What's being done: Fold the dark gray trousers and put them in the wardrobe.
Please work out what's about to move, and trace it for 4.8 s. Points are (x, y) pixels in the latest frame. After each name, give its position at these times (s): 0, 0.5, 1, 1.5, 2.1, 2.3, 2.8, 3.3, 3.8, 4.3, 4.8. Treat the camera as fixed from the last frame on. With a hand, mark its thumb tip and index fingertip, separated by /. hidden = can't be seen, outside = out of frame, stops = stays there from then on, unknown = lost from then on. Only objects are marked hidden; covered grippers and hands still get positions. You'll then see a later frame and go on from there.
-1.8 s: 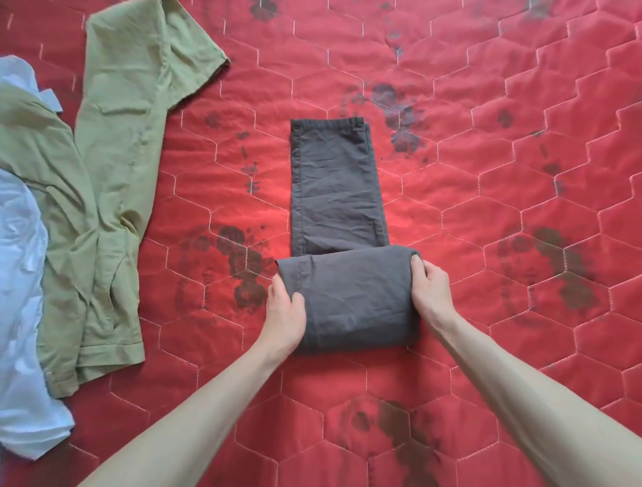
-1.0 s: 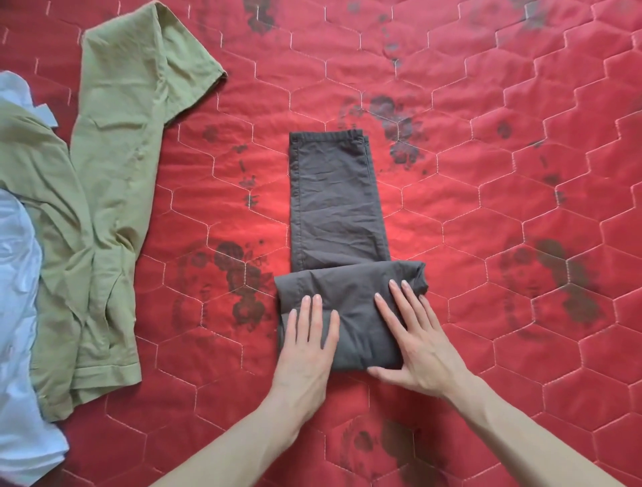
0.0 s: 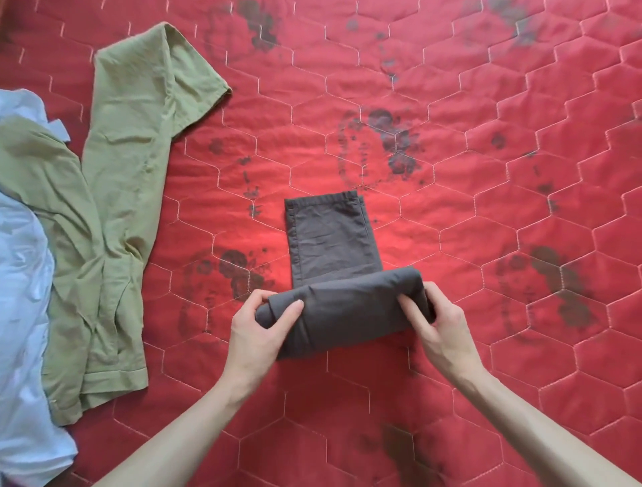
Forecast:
dark gray trousers: (339, 293) (341, 284) (340, 283) (339, 281) (343, 252) (338, 251) (336, 253) (330, 257) (320, 236) hidden hidden
left hand: (300, 305)/(285, 307) (298, 277)/(276, 247) (313, 356)/(329, 293) (314, 333)/(327, 296) (304, 258)/(284, 245) (310, 262)/(278, 252) (313, 257)/(272, 270) (313, 285)/(309, 275) (297, 279)/(308, 257) unknown
right hand: (400, 301)/(409, 309) (388, 272)/(398, 275) (371, 346)/(375, 286) (391, 324)/(382, 292) (400, 227)/(406, 220) (391, 227)/(392, 223) (379, 242)/(396, 226) (366, 226)/(364, 236) (379, 209)/(375, 200) unknown

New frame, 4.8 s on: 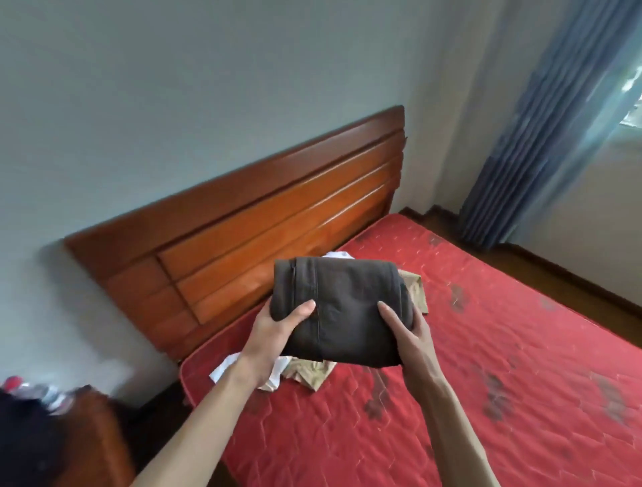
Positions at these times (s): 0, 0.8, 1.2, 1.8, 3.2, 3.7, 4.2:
dark gray trousers: (341, 310) outside outside hidden hidden hidden hidden
left hand: (315, 303)/(307, 293) outside outside unknown
right hand: (376, 305)/(383, 289) outside outside unknown

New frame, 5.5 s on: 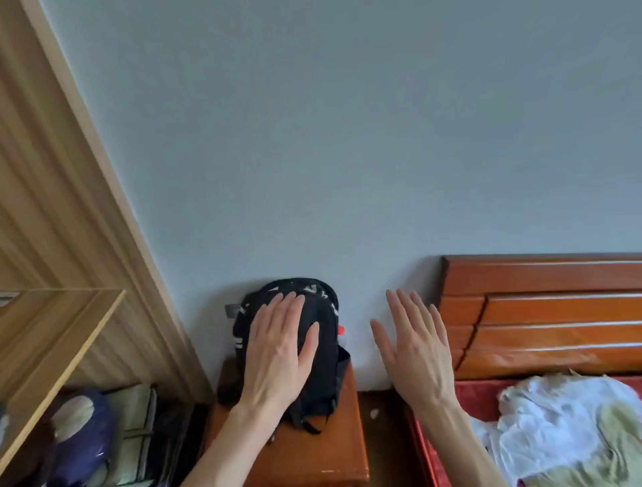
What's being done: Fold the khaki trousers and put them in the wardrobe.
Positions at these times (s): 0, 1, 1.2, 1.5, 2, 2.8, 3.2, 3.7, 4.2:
khaki trousers: (607, 452) (607, 452) (607, 452) (607, 452) (607, 452) (607, 452) outside outside outside
left hand: (313, 324)/(300, 300) outside outside outside outside outside outside (628, 459)/(632, 458) outside
right hand: (377, 321)/(393, 297) outside outside outside outside outside outside outside outside

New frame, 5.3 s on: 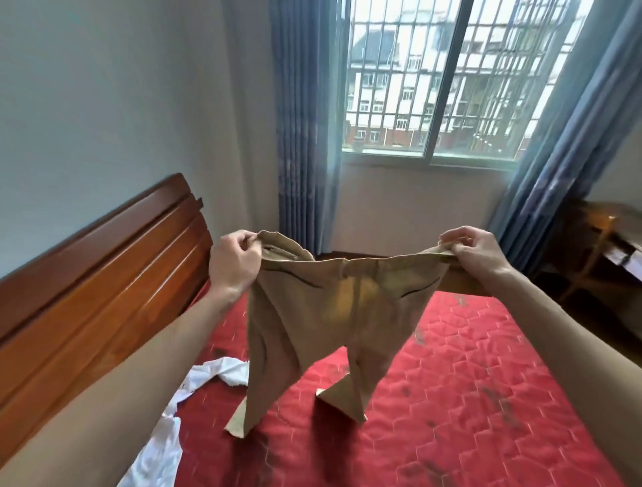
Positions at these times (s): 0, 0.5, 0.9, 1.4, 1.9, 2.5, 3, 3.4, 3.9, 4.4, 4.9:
khaki trousers: (336, 326) (362, 376) (383, 362) (339, 340) (326, 353) (335, 325) (354, 322) (382, 327) (396, 336) (390, 343) (380, 338)
left hand: (257, 238)/(262, 241) (391, 269)/(385, 287) (367, 250)/(375, 266) (355, 230)/(366, 242) (330, 266)/(328, 243) (250, 250)/(254, 245) (254, 262)/(246, 261) (289, 280)/(270, 305) (320, 317)/(329, 313) (348, 338)/(352, 320) (319, 284)/(313, 250)
right hand: (458, 251)/(440, 243) (385, 239)/(394, 225) (415, 218)/(410, 226) (337, 274)/(351, 243) (345, 271)/(341, 258) (425, 249)/(438, 249) (439, 231)/(455, 237) (432, 220)/(456, 225) (451, 223)/(473, 228) (448, 232)/(470, 236) (447, 236)/(457, 230)

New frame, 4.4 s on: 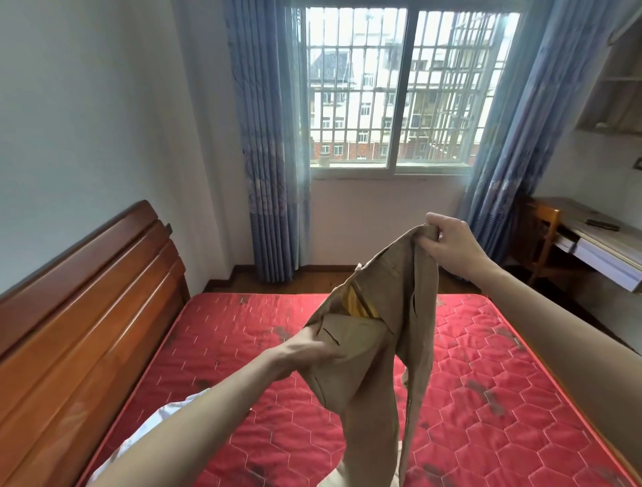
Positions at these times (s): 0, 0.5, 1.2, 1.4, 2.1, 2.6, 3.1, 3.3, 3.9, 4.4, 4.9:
khaki trousers: (379, 351) (368, 346) (351, 330) (351, 323) (318, 334) (315, 340) (321, 334) (335, 332) (334, 355) (312, 289) (314, 219)
left hand: (341, 352)/(342, 333) (306, 300)/(297, 268) (286, 267)/(264, 288) (298, 248)/(284, 276) (326, 196)/(331, 222) (315, 245)/(316, 240) (290, 223)/(272, 215) (290, 231)/(289, 221) (314, 268)/(316, 257) (284, 213)/(284, 206) (286, 168)/(288, 166)
right hand: (423, 238)/(442, 240) (422, 242)/(431, 236) (415, 230)/(419, 236) (409, 218)/(414, 227) (326, 240)/(320, 226) (383, 216)/(368, 218) (332, 223)/(340, 223) (343, 212)/(348, 216) (373, 312)/(368, 301) (339, 216)/(339, 218) (350, 164)/(346, 164)

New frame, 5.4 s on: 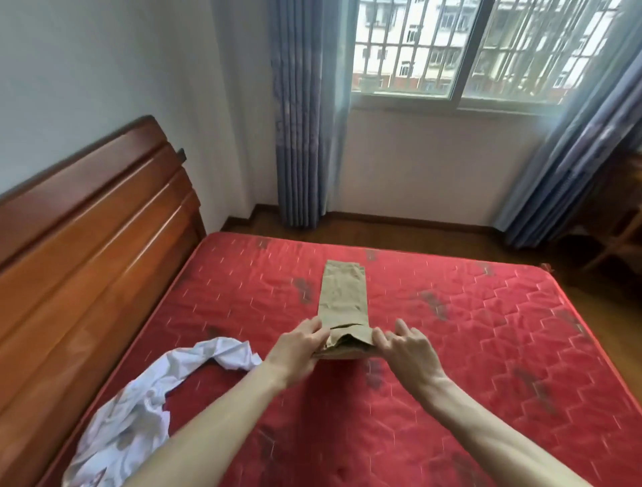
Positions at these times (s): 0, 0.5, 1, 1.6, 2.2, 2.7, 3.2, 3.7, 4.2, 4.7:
khaki trousers: (344, 308) (338, 413) (335, 461) (331, 477) (331, 477) (331, 477) outside (335, 485) (334, 482) (332, 477)
left hand: (312, 349)/(323, 337) outside/(318, 469) outside outside outside outside outside outside outside outside
right hand: (413, 372)/(393, 351) outside outside outside outside outside outside outside outside outside

